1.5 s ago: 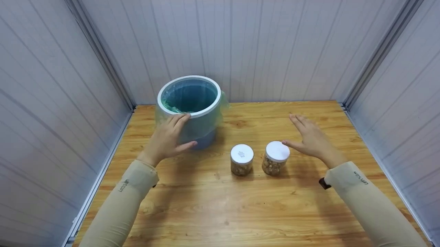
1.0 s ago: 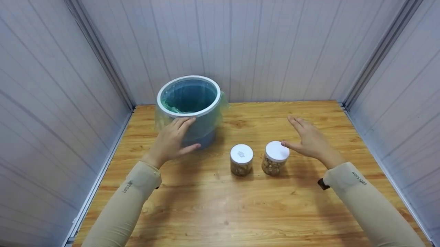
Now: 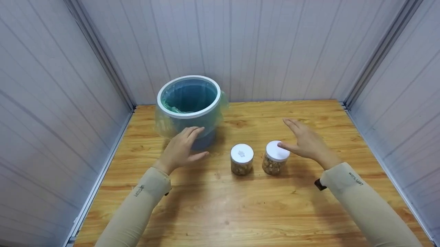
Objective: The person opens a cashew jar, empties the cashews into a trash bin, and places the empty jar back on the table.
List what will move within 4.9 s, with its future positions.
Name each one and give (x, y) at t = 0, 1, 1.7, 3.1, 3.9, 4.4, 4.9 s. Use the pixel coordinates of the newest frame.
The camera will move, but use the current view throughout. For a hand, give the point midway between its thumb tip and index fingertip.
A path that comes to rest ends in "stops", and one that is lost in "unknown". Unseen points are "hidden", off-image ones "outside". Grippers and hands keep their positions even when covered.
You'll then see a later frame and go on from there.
left hand: (205, 139) (208, 144) (213, 148) (223, 154) (223, 155) (227, 157) (230, 159)
right hand: (279, 131) (271, 134) (265, 135) (254, 139) (246, 142) (242, 146) (238, 150)

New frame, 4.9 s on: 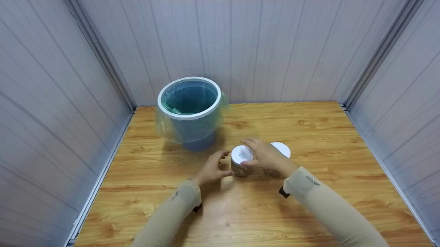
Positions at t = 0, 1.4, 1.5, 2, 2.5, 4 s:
clear plastic cashew jar: (241, 167) (240, 167) (239, 167) (238, 166) (232, 160) (233, 160)

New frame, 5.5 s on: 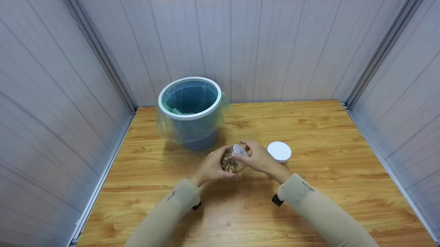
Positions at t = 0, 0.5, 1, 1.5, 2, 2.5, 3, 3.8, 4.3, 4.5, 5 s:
white jar lid with label: (240, 151) (240, 150) (241, 151) (240, 150) (240, 151) (240, 152) (241, 155) (241, 157) stops
right hand: (234, 147) (233, 148) (234, 149) (233, 150) (233, 150) (232, 152) (231, 154) (233, 158) (234, 162) (233, 161) (231, 152)

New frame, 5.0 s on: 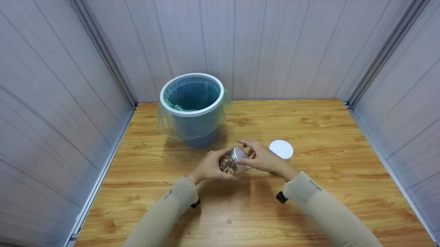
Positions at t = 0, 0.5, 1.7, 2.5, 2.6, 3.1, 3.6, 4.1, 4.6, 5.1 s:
right hand: (234, 149) (235, 153) (235, 152) (236, 154) (236, 155) (236, 158) (235, 151) (235, 154) (236, 158) (236, 160)

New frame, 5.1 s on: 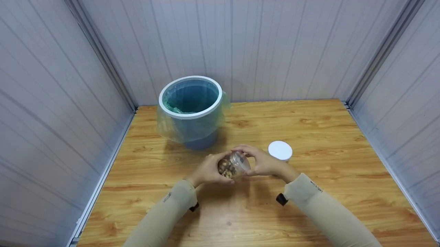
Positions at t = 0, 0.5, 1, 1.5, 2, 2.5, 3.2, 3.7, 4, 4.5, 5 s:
clear plastic cashew jar: (230, 166) (229, 166) (229, 166) (230, 166) (228, 166) (226, 166) (219, 166) (216, 165) stops
left hand: (232, 166) (232, 166) (232, 167) (232, 167) (231, 166) (228, 167) (218, 166) (215, 165) stops

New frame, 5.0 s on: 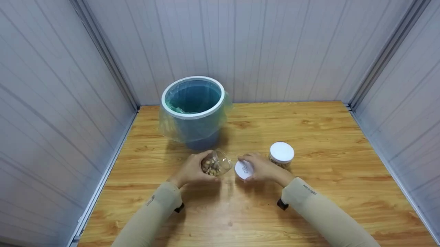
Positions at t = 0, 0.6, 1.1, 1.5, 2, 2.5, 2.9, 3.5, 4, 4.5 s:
clear plastic cashew jar: (216, 163) (214, 162) (213, 160) (212, 158) (209, 154) (207, 150) (204, 146) (198, 140) (194, 137) (188, 133)
left hand: (215, 164) (213, 162) (211, 160) (210, 159) (208, 155) (206, 150) (203, 147) (198, 141) (195, 139) (189, 134)
right hand: (240, 169) (240, 171) (241, 174) (241, 175) (242, 175) (242, 175) (242, 176) (238, 172) (233, 158) (230, 147)

